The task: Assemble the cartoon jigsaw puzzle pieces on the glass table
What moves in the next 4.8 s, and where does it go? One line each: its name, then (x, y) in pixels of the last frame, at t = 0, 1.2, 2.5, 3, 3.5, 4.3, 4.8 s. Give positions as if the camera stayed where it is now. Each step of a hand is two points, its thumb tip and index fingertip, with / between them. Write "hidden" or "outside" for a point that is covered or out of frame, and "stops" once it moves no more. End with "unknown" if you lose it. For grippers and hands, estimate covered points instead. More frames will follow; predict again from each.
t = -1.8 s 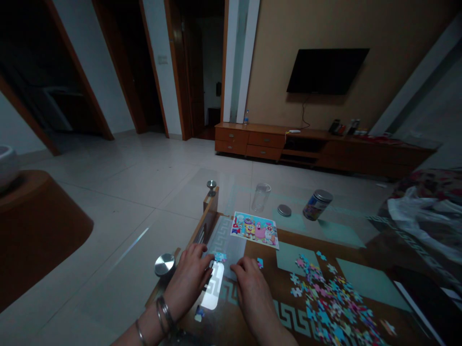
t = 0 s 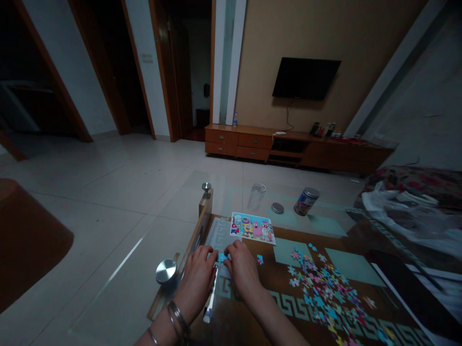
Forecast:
left hand: (211, 268)/(220, 255) (214, 259)/(218, 255) (220, 255)/(220, 259) (221, 260)/(220, 259) (221, 261)/(218, 261) (217, 264)/(218, 256) (207, 262)/(213, 253)

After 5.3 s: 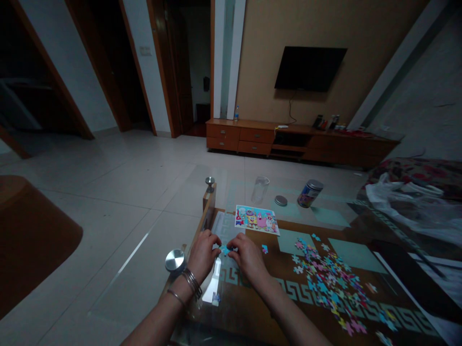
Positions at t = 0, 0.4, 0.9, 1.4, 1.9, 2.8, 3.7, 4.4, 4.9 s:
left hand: (217, 250)/(220, 247) (217, 250)/(219, 247) (216, 251)/(219, 245) (213, 262)/(217, 255) (211, 270)/(219, 254) (213, 268)/(221, 252) (212, 266)/(217, 252) (213, 265)/(219, 251) (220, 265)/(227, 250)
right hand: (232, 253)/(228, 249) (230, 252)/(224, 251) (233, 251)/(225, 245) (235, 254)/(229, 244) (233, 252)/(227, 246) (232, 251)/(227, 244) (233, 252)/(229, 245) (233, 254)/(229, 248) (266, 251)/(261, 243)

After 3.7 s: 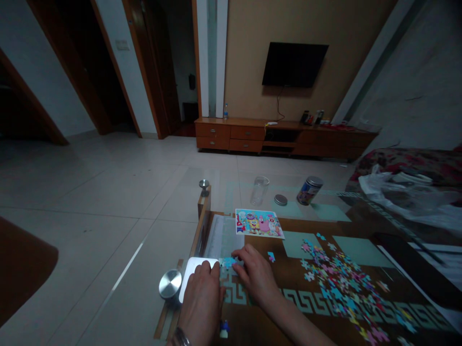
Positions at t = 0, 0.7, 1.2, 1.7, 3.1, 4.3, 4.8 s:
blue and pink puzzle piece: (271, 257) (271, 257) (271, 255) (268, 257) (239, 262) stops
left hand: (215, 287)/(220, 267) (216, 285)/(222, 266) (225, 285)/(231, 264) (232, 289)/(238, 266) (231, 290)/(238, 267) (227, 284)/(231, 257) (220, 275)/(220, 252)
right hand: (238, 266)/(232, 258) (238, 268)/(233, 261) (274, 259)/(267, 250) (272, 260)/(266, 253) (244, 262)/(239, 260) (248, 262)/(239, 254) (254, 265)/(244, 258)

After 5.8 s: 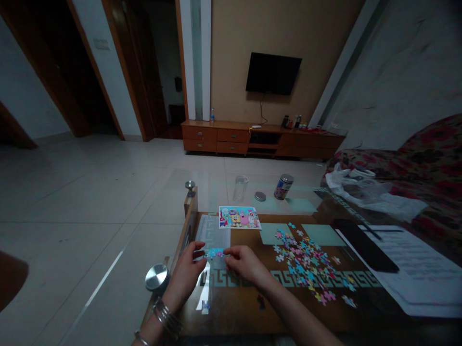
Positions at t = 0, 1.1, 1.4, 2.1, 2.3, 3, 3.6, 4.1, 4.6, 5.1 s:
blue and pink puzzle piece: (221, 253) (217, 252) (218, 253) (220, 256) (221, 254) (220, 256) (222, 253) (227, 253) (232, 253) (239, 253)
left hand: (206, 256)/(204, 246) (208, 254)/(213, 251) (207, 254)/(213, 252) (208, 256)/(214, 255) (209, 257)/(213, 254) (208, 262)/(214, 254) (213, 252)/(215, 257) (210, 248)/(212, 249) (212, 252)/(212, 250) (202, 253)/(206, 249)
right hand: (228, 261)/(219, 263) (217, 253)/(213, 249) (217, 253)/(214, 250) (221, 258)/(220, 253) (220, 259)/(220, 252) (220, 260)/(218, 254) (223, 254)/(219, 252) (237, 253)/(234, 252) (218, 259)/(213, 252) (220, 261)/(216, 254)

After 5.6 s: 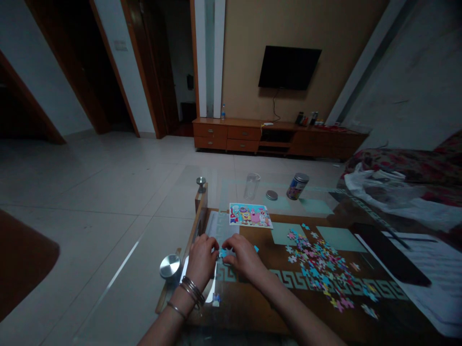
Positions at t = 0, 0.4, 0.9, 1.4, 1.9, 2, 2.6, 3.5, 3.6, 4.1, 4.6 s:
sky blue puzzle piece: (224, 253) (221, 254) (224, 254) hidden hidden hidden hidden (254, 250) (256, 250) (262, 259) (265, 263)
blue and pink puzzle piece: (256, 248) (256, 248) (256, 248) (258, 253) (267, 255) (266, 254) (264, 256) (282, 252) (289, 251) (285, 269) (283, 268)
left hand: (214, 252)/(218, 251) (214, 251)/(217, 251) (216, 250)/(220, 249) (244, 253)/(250, 251) (245, 250)/(250, 252) (245, 250)/(250, 252) (246, 250)/(250, 251) (256, 253)/(253, 253) (259, 254)/(256, 253) (271, 263)/(264, 261) (273, 268)/(269, 270)
right hand: (225, 258)/(224, 250) (225, 254)/(223, 253) (247, 239)/(240, 237) (259, 255)/(255, 252) (265, 256)/(252, 244) (263, 255)/(251, 245) (259, 259)/(255, 251) (267, 248)/(266, 250) (271, 248)/(269, 251) (272, 266)/(268, 265) (272, 263)/(270, 257)

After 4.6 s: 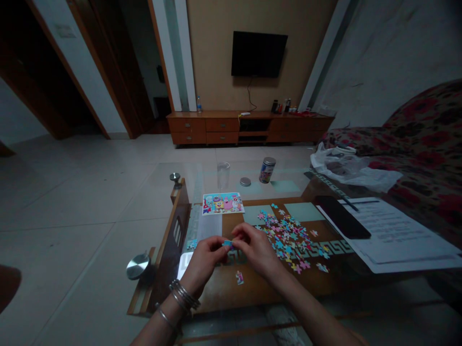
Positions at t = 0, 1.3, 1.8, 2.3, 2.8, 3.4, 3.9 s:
left hand: (233, 246)/(232, 249) (230, 247)/(226, 240) (192, 244)/(194, 232) (191, 246)/(196, 240) (190, 245)/(195, 241) (191, 241)/(196, 237) (196, 238)/(201, 236)
right hand: (235, 242)/(232, 237) (233, 240)/(228, 239) (232, 239)/(227, 235) (230, 237)/(227, 235) (232, 238)/(229, 236) (245, 226)/(238, 227) (253, 231)/(244, 232)

